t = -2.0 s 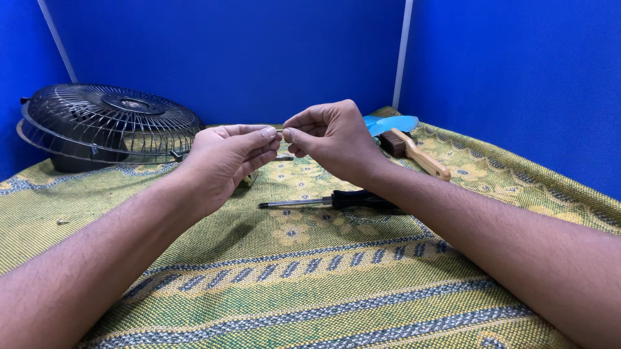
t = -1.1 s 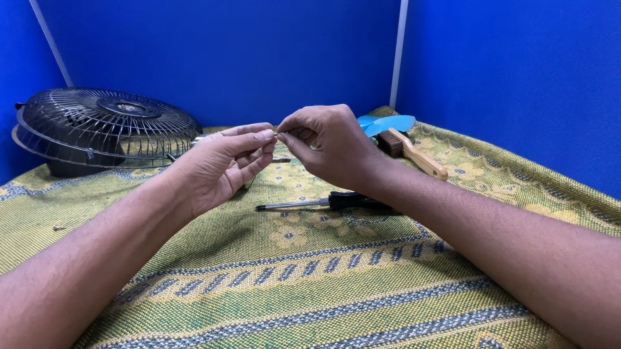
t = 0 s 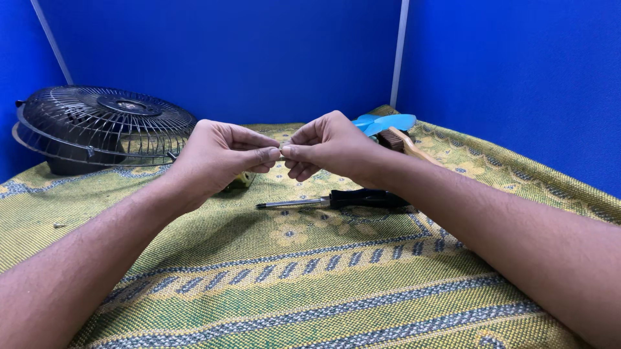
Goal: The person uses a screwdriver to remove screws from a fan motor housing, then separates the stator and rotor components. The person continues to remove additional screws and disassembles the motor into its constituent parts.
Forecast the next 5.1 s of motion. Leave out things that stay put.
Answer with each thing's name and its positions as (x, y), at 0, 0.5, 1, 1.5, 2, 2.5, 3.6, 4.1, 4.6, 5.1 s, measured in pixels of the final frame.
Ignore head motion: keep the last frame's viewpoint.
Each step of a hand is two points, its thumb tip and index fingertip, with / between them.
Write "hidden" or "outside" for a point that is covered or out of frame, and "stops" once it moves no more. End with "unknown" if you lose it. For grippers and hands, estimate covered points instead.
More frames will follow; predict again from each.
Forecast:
left hand: (274, 154)/(277, 149) (274, 147)/(278, 143) (268, 132)/(277, 142) (269, 141)/(274, 135) (279, 143)/(279, 150) (278, 147)/(280, 145) (273, 141)/(276, 147) (269, 135)/(276, 151) (270, 135)/(278, 151) (274, 146)/(277, 150)
right hand: (284, 148)/(283, 154) (285, 147)/(284, 145) (286, 141)/(284, 139) (282, 137)/(280, 139) (284, 132)/(283, 149) (284, 134)/(285, 152) (286, 137)/(282, 140) (285, 134)/(285, 144) (284, 136)/(283, 146) (283, 155)/(285, 157)

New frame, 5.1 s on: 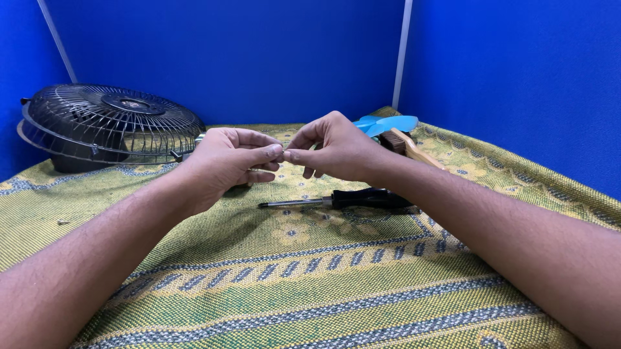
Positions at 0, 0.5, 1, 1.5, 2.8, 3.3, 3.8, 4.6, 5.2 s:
small metal bolt with nut: (283, 153) (352, 163) hidden hidden hidden hidden hidden hidden hidden
brass motor front cover: (244, 179) (244, 179) (244, 179) (239, 158) (282, 160) (300, 155) (327, 135) (295, 160) (300, 150)
brass motor rear housing with bracket: hidden hidden (208, 179) (202, 149) (246, 158) (226, 158) (206, 153) (204, 153) (237, 161)
stator with copper windings: hidden hidden (220, 179) (218, 155) (263, 160) (252, 162) (231, 157) (226, 149) (260, 168)
rotor with steel shaft: (279, 159) (279, 159) (279, 159) (263, 157) hidden (280, 161) (262, 149) (251, 139) (291, 167)
left hand: (277, 147)/(280, 151) (276, 143)/(281, 150) (251, 120)/(255, 125) (229, 175)/(210, 142) (263, 191)/(265, 148) (243, 180)/(251, 146) (227, 168)/(217, 150) (223, 150)/(216, 146) (250, 184)/(257, 152)
right hand: (286, 156)/(288, 158) (356, 161)/(361, 159) (336, 148)/(343, 146) (275, 182)/(285, 139) (268, 201)/(270, 139) (285, 194)/(286, 134) (306, 164)/(323, 102) (313, 181)/(312, 175) (277, 197)/(277, 135)

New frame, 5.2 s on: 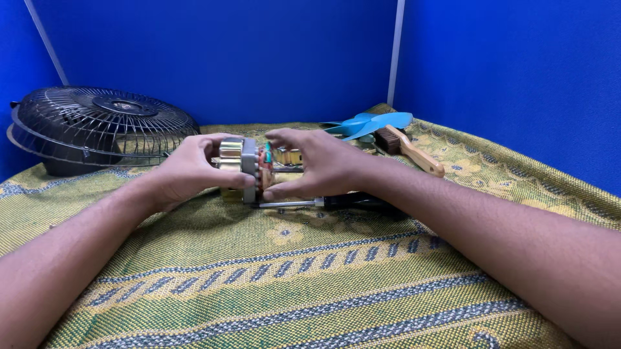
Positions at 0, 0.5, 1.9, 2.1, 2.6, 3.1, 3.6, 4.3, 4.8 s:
brass motor rear housing with bracket: (231, 163) (244, 163) (175, 137) (176, 133) (185, 136) (198, 135) (225, 133) (197, 134) (210, 161)
stator with copper windings: (254, 170) (269, 171) (253, 174) (243, 164) (275, 176) stops
rotor with steel shaft: (282, 169) hidden (201, 129) (201, 123) (208, 128) (223, 128) (256, 137) (302, 131) (327, 135)
left hand: (245, 185)/(252, 154) (257, 201)/(267, 157) (191, 130)/(189, 125) (192, 121)/(191, 119) (201, 126)/(199, 123) (217, 129)/(213, 120) (247, 154)/(236, 100) (215, 155)/(201, 112) (232, 179)/(201, 133)
right hand: (272, 198)/(272, 137) (268, 202)/(270, 173) (261, 194)/(263, 159) (248, 188)/(262, 149) (286, 207)/(300, 187) (283, 139)/(299, 84) (276, 143)/(276, 142) (319, 136)/(317, 136) (348, 145)/(342, 138)

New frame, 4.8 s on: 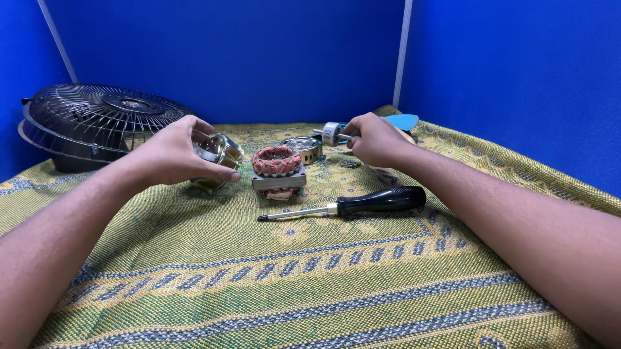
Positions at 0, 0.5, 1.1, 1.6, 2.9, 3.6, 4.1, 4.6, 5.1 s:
black-handled screwdriver: (342, 207) (342, 207) (342, 207) (342, 207) (340, 206) (310, 160) (299, 148) (291, 158) (291, 158)
brass motor rear housing with bracket: (219, 157) (233, 167) (242, 173) (242, 173) (242, 173) (226, 172) (228, 148) (223, 149) (221, 150)
stator with copper windings: (278, 174) (278, 174) (280, 172) (300, 116) (300, 129) stops
left hand: (238, 177)/(207, 131) (249, 193)/(247, 126) (275, 202)/(273, 141) (311, 143)/(285, 114) (260, 136)/(226, 111) (231, 180)/(215, 162) (228, 152)/(219, 137) (227, 146)/(227, 144) (227, 147)/(227, 145)
right hand: (354, 144)/(347, 137) (351, 153)/(346, 134) (363, 165)/(351, 149) (363, 167)/(356, 152) (354, 208)/(357, 190) (322, 159)/(326, 176) (311, 153)/(305, 159) (304, 164)/(302, 175) (306, 162)/(304, 172)

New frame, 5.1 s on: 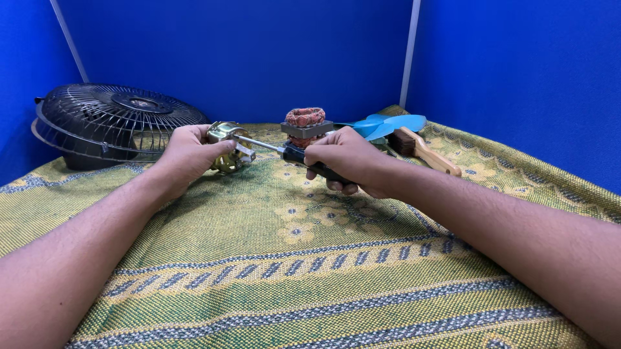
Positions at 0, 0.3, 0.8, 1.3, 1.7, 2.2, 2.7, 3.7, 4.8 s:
black-handled screwdriver: (296, 155) (297, 159) (299, 152) (299, 155) (299, 156) (298, 168) (297, 172) (295, 172) (300, 153)
right hand: (311, 159)/(309, 169) (306, 157)/(309, 175) (307, 163)/(315, 162) (313, 159)/(318, 173) (311, 160)/(317, 166) (301, 170)/(305, 179) (302, 180)/(310, 184) (302, 180)/(313, 183) (307, 165)/(310, 163)

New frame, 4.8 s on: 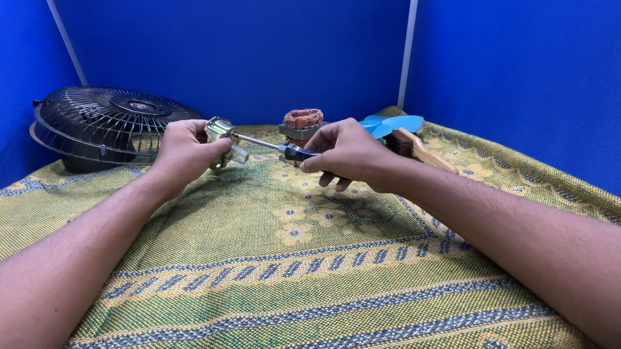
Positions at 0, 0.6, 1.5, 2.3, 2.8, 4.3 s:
black-handled screwdriver: (298, 153) (302, 149) (298, 151) (301, 161) (316, 189) (314, 189)
brass motor rear housing with bracket: (221, 142) (221, 143) (220, 142) (224, 142) (223, 137) (277, 135)
left hand: (227, 145)/(227, 140) (228, 143)/(227, 139) (227, 142)/(228, 139) (230, 142)/(229, 139) (231, 142)/(228, 138) (285, 145)/(282, 140)
right hand: (305, 165)/(308, 163) (314, 151)/(316, 162) (308, 165)/(308, 154) (310, 178)/(309, 160) (314, 187)/(317, 176) (295, 139)/(292, 139)

